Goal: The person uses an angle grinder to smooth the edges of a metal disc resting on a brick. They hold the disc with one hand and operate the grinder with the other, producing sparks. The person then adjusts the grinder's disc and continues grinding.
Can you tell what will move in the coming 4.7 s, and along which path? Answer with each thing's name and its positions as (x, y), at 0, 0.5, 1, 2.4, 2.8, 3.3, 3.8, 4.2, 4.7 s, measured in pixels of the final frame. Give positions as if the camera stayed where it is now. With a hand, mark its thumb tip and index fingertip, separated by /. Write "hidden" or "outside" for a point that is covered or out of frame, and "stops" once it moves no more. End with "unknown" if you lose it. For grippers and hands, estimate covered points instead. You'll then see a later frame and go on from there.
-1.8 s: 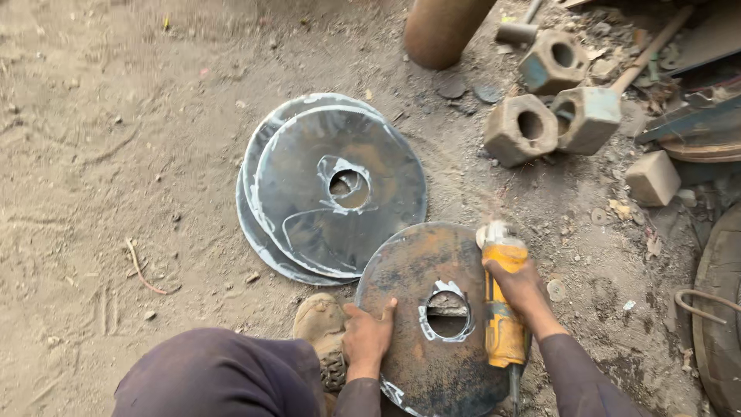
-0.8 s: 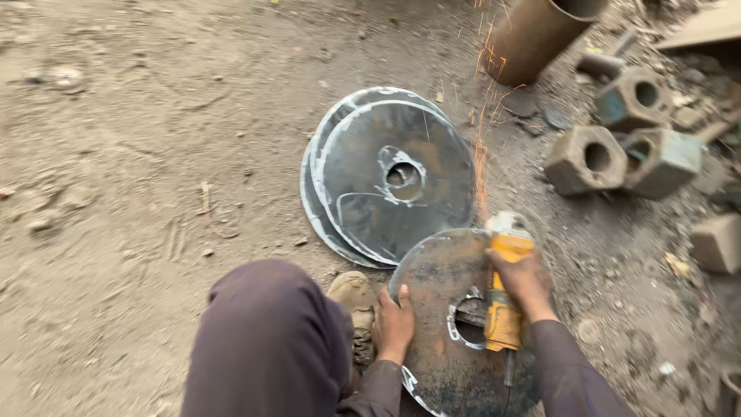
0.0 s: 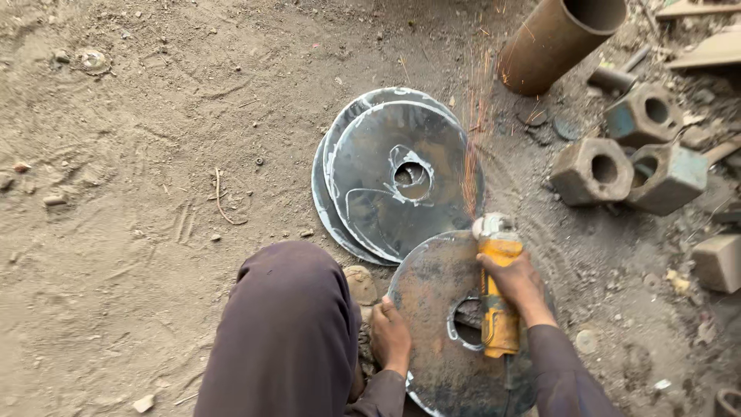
yellow angle grinder: (499, 286) (471, 266) (469, 275) outside outside outside outside outside outside
rusty metal disc with center hole: (469, 323) (449, 295) (463, 306) (528, 316) (586, 375) (605, 352) (634, 345) (617, 343) (607, 359)
left hand: (382, 288)/(385, 295) (366, 264)/(375, 272) (371, 268)/(380, 280) (505, 314)/(490, 295) outside/(578, 394) (639, 411)/(613, 376) (689, 371)/(680, 337) (716, 383)/(701, 377) (717, 413)/outside
right hand: (474, 255)/(517, 250) (446, 247)/(486, 231) (447, 251)/(486, 237) outside outside outside outside outside outside

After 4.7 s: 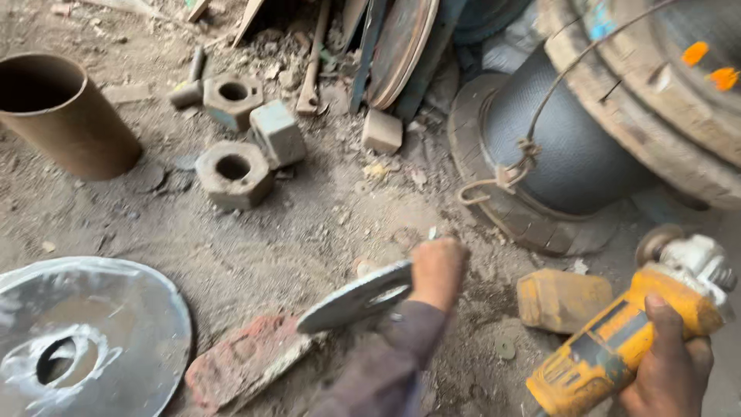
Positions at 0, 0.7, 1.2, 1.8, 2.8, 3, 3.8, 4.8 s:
yellow angle grinder: (625, 330) (598, 347) (528, 360) outside outside outside outside outside
rusty metal disc with center hole: (380, 293) (372, 337) (313, 395) (313, 382) (287, 397) (291, 396) (283, 395) (285, 391)
left hand: (448, 253)/(451, 258) (404, 317)/(403, 316) (312, 396)/(286, 388) (326, 373)/(300, 367) (263, 386)/(250, 392) (268, 387)/(249, 399) (257, 379)/(243, 386) (261, 382)/(247, 395)
right hand: (655, 305)/(661, 286) (630, 317)/(639, 295) (541, 322)/(540, 291) (421, 393)/(422, 376) (371, 416)/(381, 372) outside/(382, 378) outside/(391, 378) outside/(384, 372)

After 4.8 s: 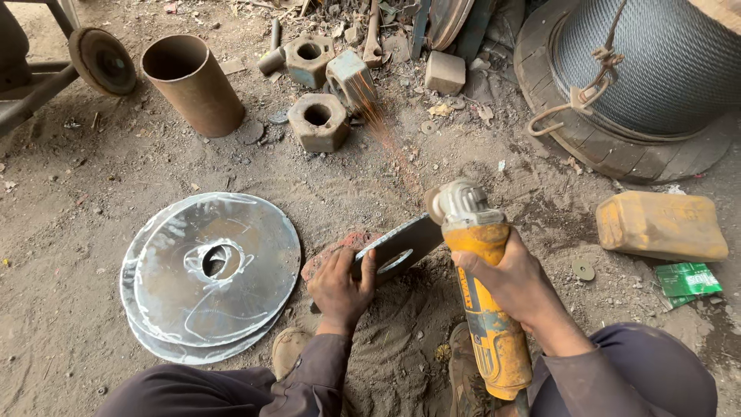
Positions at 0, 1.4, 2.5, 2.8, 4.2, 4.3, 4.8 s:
yellow angle grinder: (484, 290) (494, 299) (494, 278) (499, 278) (508, 295) stops
left hand: (370, 251)/(359, 264) (352, 253)/(350, 249) (367, 250)/(363, 236) (361, 256)/(358, 245) (364, 264)/(363, 247) (363, 260)/(361, 243) (356, 259)/(360, 248)
right hand: (455, 257)/(470, 236) (467, 260)/(469, 240) (462, 242)/(469, 225) (471, 229)/(474, 223) (489, 248)/(481, 246) (495, 244)/(486, 251) (496, 245)/(486, 252)

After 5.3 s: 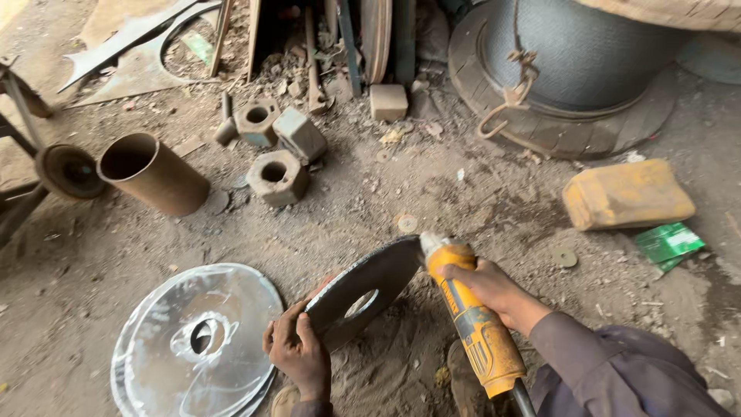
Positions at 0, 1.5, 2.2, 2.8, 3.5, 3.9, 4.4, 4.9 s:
yellow angle grinder: (470, 315) (468, 306) (453, 322) (467, 311) (462, 317) (468, 314) (490, 270) (544, 254)
rusty metal disc with center hole: (359, 301) (350, 325) (361, 323) (366, 308) (363, 315) (351, 332) (344, 364) (394, 361)
left hand: (302, 315)/(305, 304) (354, 306)/(331, 317) (367, 308)/(355, 317) (369, 311)/(347, 319) (364, 312)/(346, 321) (355, 334)/(332, 325) (330, 332)/(331, 333) (393, 330)/(406, 364)
right hand: (443, 272)/(448, 272) (445, 272)/(450, 266) (416, 297)/(427, 274) (432, 267)/(435, 281) (434, 276)/(431, 274) (437, 270)/(440, 286) (484, 227)/(477, 238) (553, 200)/(527, 221)

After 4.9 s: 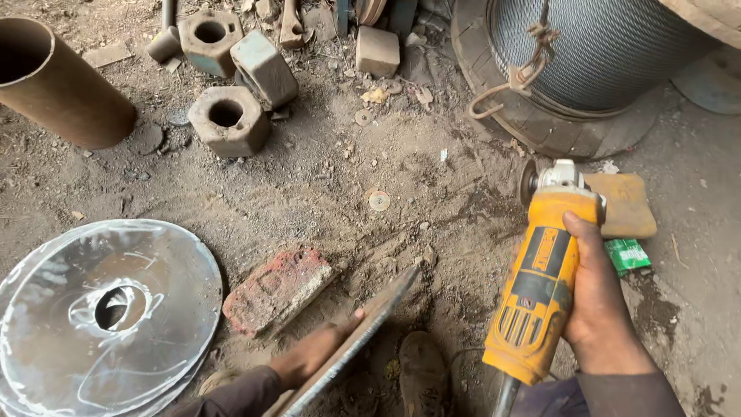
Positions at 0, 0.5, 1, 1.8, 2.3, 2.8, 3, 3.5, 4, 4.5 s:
yellow angle grinder: (544, 272) (559, 249) (541, 264) (442, 335) (486, 302) (495, 304) (510, 306) (512, 310) (476, 315) (514, 273)
rusty metal disc with center hole: (347, 350) (383, 311) (350, 290) (355, 293) (370, 287) (374, 289) (381, 290) (383, 293) (370, 292) (366, 286)
left hand: (352, 318)/(359, 351) (385, 294)/(381, 315) (357, 269)/(357, 256) (356, 284)/(339, 285) (354, 285)/(334, 287) (357, 302)/(340, 304) (362, 310)/(341, 310) (354, 313)/(344, 286) (341, 292)/(334, 270) (344, 285)/(331, 279)
right hand: (572, 215)/(531, 229) (594, 195)/(553, 205) (570, 218)/(547, 219) (406, 318)/(439, 274) (468, 253)/(461, 260) (463, 264)/(461, 244) (480, 262)/(472, 256) (482, 260)/(472, 255) (462, 269)/(456, 267) (541, 234)/(535, 230)

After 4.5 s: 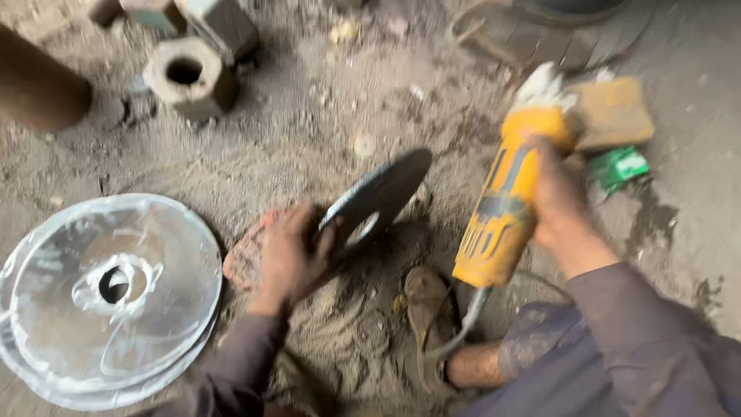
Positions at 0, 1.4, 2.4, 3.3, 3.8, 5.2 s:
yellow angle grinder: (509, 185) (587, 148) (449, 238) (441, 233) (465, 235) (477, 211)
rusty metal disc with center hole: (361, 222) (368, 250) (353, 227) (353, 232) (352, 224) (364, 243)
left hand: (338, 225)/(325, 222) (370, 231)/(364, 237) (338, 216)/(326, 211) (342, 228)/(330, 227) (339, 229)/(325, 226) (345, 235)/(340, 250)
right hand: (533, 137)/(528, 138) (631, 92)/(622, 79) (418, 199)/(431, 179) (400, 206)/(423, 171) (432, 184)/(435, 179) (469, 159)/(459, 177)

